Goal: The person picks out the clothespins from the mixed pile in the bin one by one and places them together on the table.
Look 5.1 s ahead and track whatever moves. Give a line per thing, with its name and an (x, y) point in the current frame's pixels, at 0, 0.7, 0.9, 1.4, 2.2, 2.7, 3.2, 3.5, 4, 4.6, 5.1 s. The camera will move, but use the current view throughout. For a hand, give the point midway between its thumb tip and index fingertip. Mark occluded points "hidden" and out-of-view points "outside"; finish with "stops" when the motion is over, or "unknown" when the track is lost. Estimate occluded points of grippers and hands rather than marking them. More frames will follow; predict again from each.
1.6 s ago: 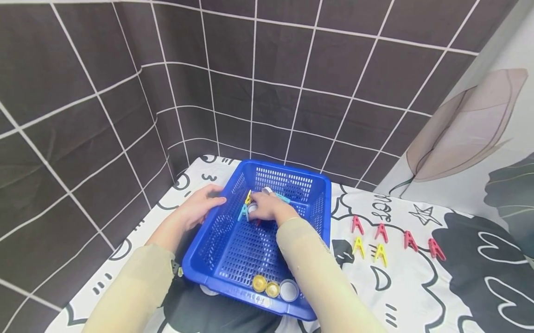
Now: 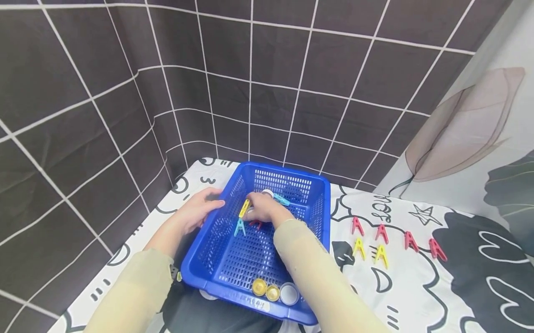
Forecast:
yellow clothespin: (244, 208) (242, 212) (241, 214) (242, 218) (244, 217) (252, 210) (272, 187) (292, 180) (330, 186) (383, 205) (413, 226)
right hand: (247, 209) (243, 214) (243, 214) (246, 218) (247, 215) (254, 208) (278, 185) (297, 179) (338, 185) (392, 209) (421, 234)

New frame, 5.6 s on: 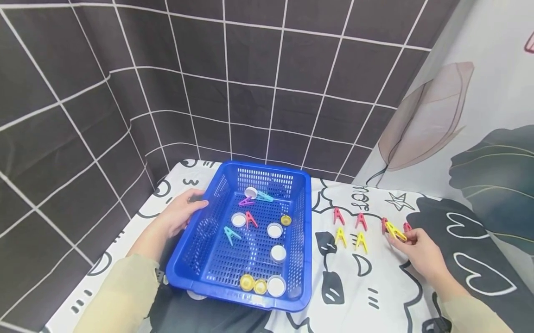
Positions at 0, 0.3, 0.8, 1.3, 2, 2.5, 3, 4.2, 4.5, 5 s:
yellow clothespin: (395, 231) (395, 240) (394, 250) stops
right hand: (403, 240) (403, 250) (400, 261) (399, 261) (406, 251) (382, 212) (334, 183) (261, 181) (253, 193) (248, 212)

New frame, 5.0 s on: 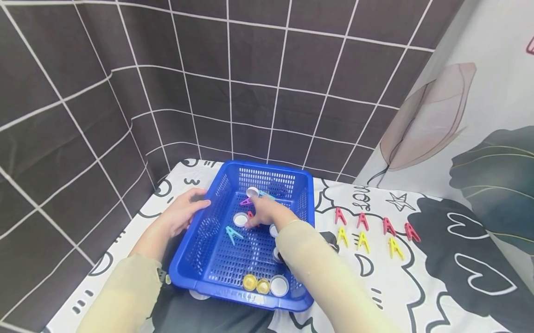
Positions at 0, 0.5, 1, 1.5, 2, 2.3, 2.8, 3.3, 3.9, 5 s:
teal clothespin: (267, 195) (267, 195) (267, 195) (267, 195) hidden hidden hidden hidden (243, 194) (257, 169)
right hand: (250, 212) (249, 215) (246, 207) (245, 206) (258, 194) (260, 195) (257, 205) (260, 205) (247, 199) (260, 168)

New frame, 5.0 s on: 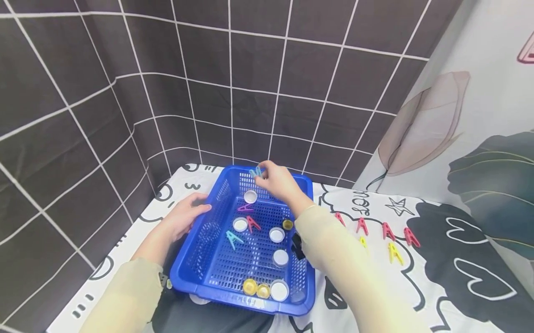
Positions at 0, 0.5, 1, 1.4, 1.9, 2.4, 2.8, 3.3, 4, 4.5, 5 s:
teal clothespin: (256, 173) (289, 159) (348, 166) (396, 175) (436, 203) (439, 239) (434, 254) (428, 260) (424, 261) stops
right hand: (260, 172) (294, 158) (359, 162) (410, 168) (450, 202) (452, 245) (445, 257) (438, 269) (431, 271) (431, 268) (423, 250)

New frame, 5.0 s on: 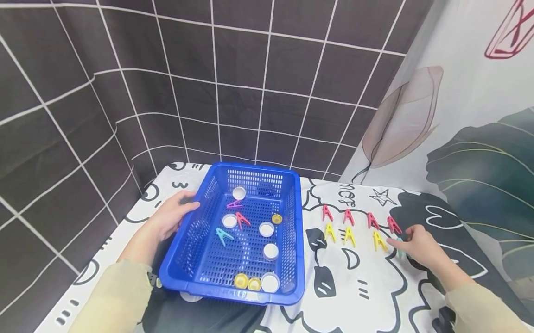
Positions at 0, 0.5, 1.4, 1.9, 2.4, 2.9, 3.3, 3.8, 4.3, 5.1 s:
teal clothespin: (224, 236) (224, 236) (224, 236) (224, 236) (224, 236) (224, 236) (224, 236) (221, 237) (222, 233) (246, 202)
right hand: (404, 237) (364, 210) (292, 183) (265, 181) (240, 195) (226, 218) (222, 239) (219, 243) (220, 238) (243, 206)

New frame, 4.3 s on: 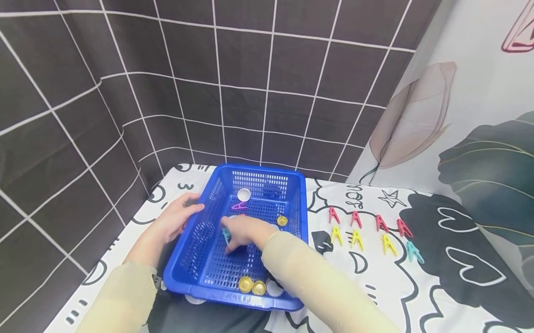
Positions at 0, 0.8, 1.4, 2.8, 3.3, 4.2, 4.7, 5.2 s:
teal clothespin: (226, 235) (249, 204) (277, 202) (336, 247) (337, 256) (339, 261) stops
right hand: (224, 240) (247, 209) (275, 206) (336, 253) (337, 262) (340, 244) (328, 219) (303, 204)

